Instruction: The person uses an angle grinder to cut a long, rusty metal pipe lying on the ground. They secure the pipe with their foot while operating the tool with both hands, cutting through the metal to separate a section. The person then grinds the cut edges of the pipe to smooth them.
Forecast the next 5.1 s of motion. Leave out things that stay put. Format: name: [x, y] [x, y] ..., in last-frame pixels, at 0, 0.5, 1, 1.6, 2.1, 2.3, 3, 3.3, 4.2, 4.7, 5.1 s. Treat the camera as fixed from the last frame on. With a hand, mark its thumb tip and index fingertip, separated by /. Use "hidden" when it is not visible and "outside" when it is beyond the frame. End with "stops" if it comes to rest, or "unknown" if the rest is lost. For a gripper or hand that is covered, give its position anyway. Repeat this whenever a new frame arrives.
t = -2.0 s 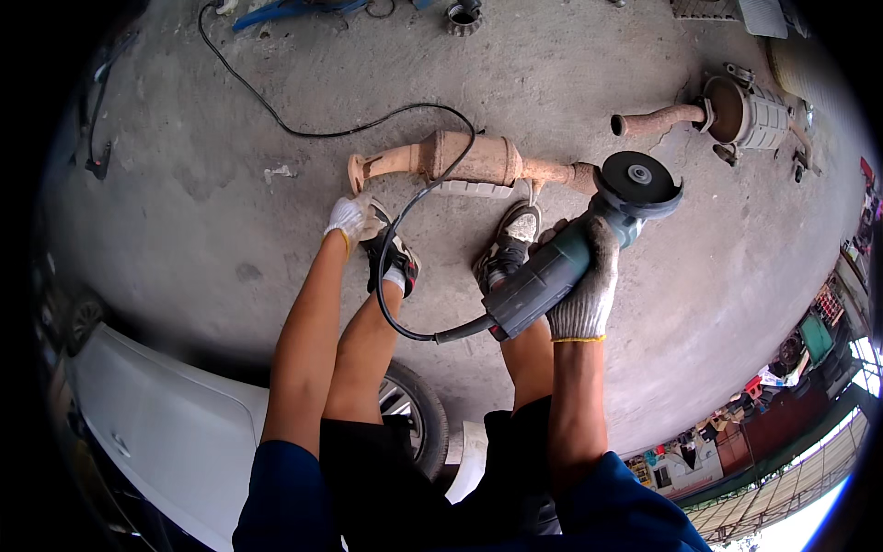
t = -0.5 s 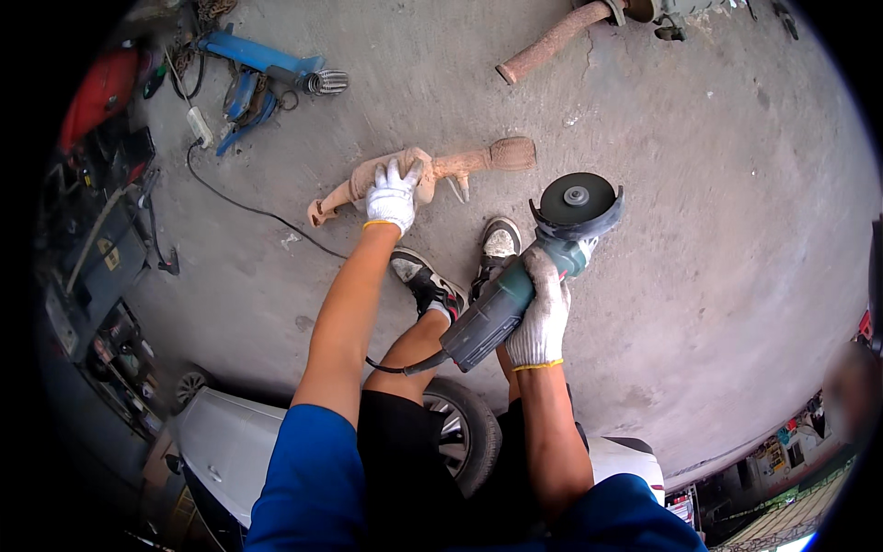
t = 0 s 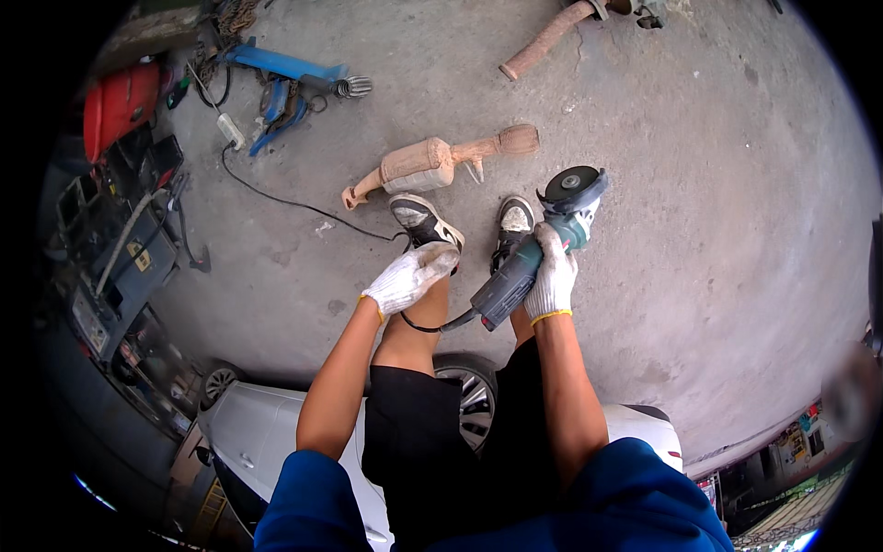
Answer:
green corded angle grinder: [542, 246] [539, 211] [557, 187] [555, 179] [555, 168] stops
left hand: [453, 261]/[451, 254] [510, 299]/[479, 250] [581, 274]/[530, 235] [590, 241]/[561, 238] [589, 225]/[563, 226] [590, 218]/[565, 223] [590, 212]/[563, 219] [590, 215]/[563, 218] stops
right hand: [540, 228]/[540, 228] [527, 203]/[528, 204] [538, 200]/[551, 203] [543, 190]/[553, 193] [548, 181]/[558, 185] [547, 176]/[558, 182] [546, 174]/[555, 178] [551, 175]/[562, 178] [540, 179]/[556, 184] stops

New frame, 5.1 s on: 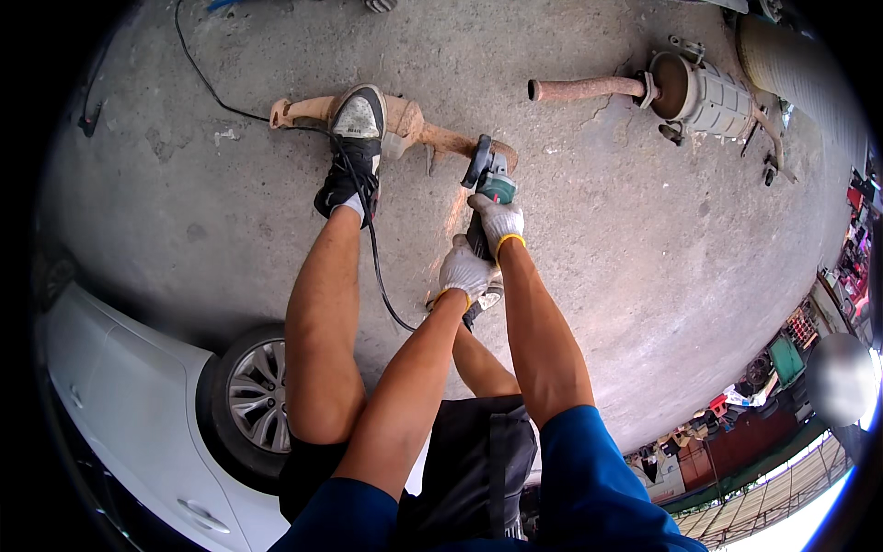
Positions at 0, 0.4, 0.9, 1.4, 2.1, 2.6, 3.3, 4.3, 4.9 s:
green corded angle grinder: [493, 189] [491, 189] [489, 190] [485, 193] [478, 197] [475, 197] [473, 200] stops
left hand: [501, 261]/[468, 245] [498, 261]/[467, 243] [499, 261]/[467, 243] [494, 265]/[461, 246] [483, 270]/[455, 246] [476, 272]/[452, 245] [472, 273]/[450, 247] [464, 272]/[444, 246] [463, 271]/[442, 244]
right hand: [473, 200]/[481, 207] [471, 201]/[480, 209] [469, 202]/[480, 210] [466, 204]/[478, 213] [459, 208]/[474, 219] [457, 207]/[468, 221] [454, 208]/[466, 221] stops

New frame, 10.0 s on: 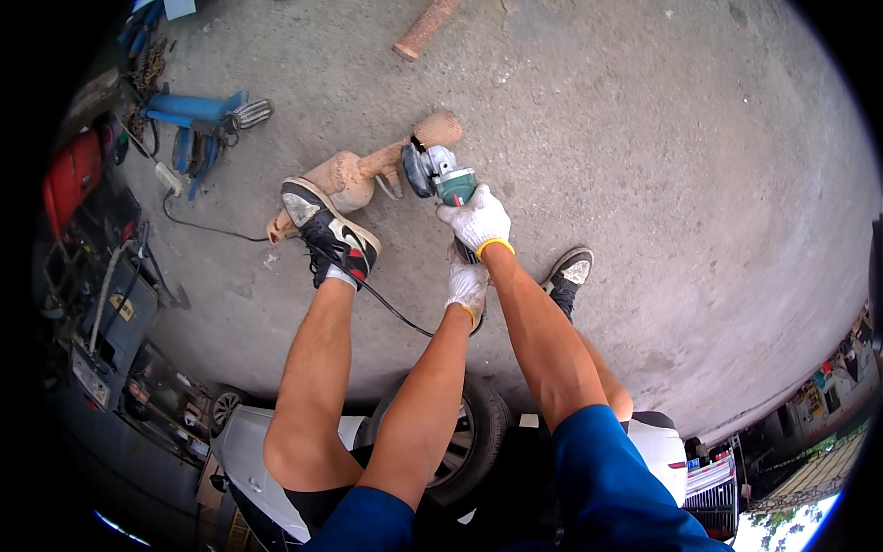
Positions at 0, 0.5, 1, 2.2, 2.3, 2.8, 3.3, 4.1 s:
green corded angle grinder: [454, 188] [454, 186] [454, 185] [457, 191] [456, 190] [458, 188] [505, 219] [556, 266]
left hand: [493, 254]/[467, 233] [489, 253]/[466, 230] [494, 250]/[470, 229] [494, 252]/[474, 234] [493, 249]/[471, 231] [494, 253]/[470, 232] [524, 300]/[491, 266] [452, 143]/[435, 105]
right hand: [443, 210]/[476, 201] [443, 211]/[476, 201] [444, 210]/[476, 200] [445, 214]/[477, 206] [445, 212]/[477, 204] [445, 210]/[478, 202] [485, 234]/[506, 236] [563, 250]/[553, 250]

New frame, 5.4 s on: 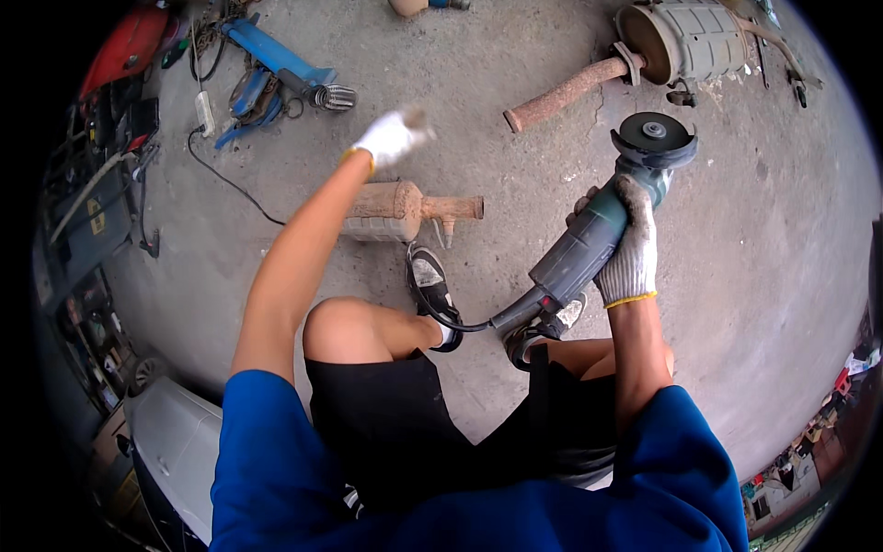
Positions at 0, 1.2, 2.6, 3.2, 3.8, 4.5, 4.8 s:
green corded angle grinder: [604, 221] [601, 320] [589, 380] [391, 450] [166, 257] [484, 545] [514, 477]
rusty exhaust pipe with catalytic converter: [386, 211] [355, 176] [381, 190] [262, 266] [276, 242] [273, 281] [265, 320]
left hand: [435, 137]/[421, 111] [376, 151]/[340, 134] [392, 191]/[375, 161] [272, 268]/[259, 249] [288, 246]/[276, 226] [274, 296]/[265, 270] [259, 341]/[250, 319]
right hand: [623, 185]/[605, 191] [606, 300]/[606, 292] [545, 398]/[594, 353] [317, 438]/[407, 375] [108, 232]/[229, 139] outside/[489, 494] [487, 484]/[519, 409]

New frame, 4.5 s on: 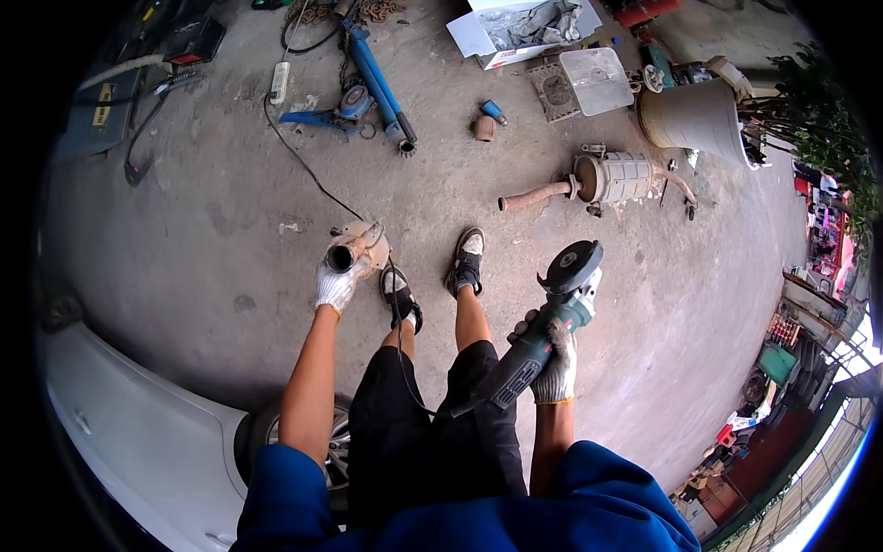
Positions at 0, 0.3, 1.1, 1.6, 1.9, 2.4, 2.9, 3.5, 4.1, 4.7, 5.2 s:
green corded angle grinder: [549, 324] [544, 317] [524, 334] [505, 297] [477, 289] [471, 282] [470, 277] [467, 275] [467, 273] [468, 271] hidden
rusty exhaust pipe with catalytic converter: [357, 248] [328, 275] [406, 191] [431, 219] [433, 218] [433, 216] [433, 215] [433, 213] [436, 212] [439, 210] hidden
left hand: [367, 258]/[351, 239] [331, 287]/[311, 271] [415, 204]/[409, 180] [445, 228]/[442, 214] [436, 229]/[440, 215] [436, 228]/[442, 213] [438, 227]/[444, 213] [438, 232]/[443, 213] [437, 226]/[442, 211] [440, 223]/[444, 207] [416, 194]/[428, 198]
right hand: [553, 324]/[545, 313] [545, 309]/[541, 301] [511, 331]/[519, 329] [485, 312]/[514, 297] [465, 309]/[495, 290] [459, 302]/[492, 283] [459, 298]/[491, 280] [456, 292]/[490, 276] [461, 293]/[492, 268] [457, 291]/[492, 269] [455, 288]/[480, 272]

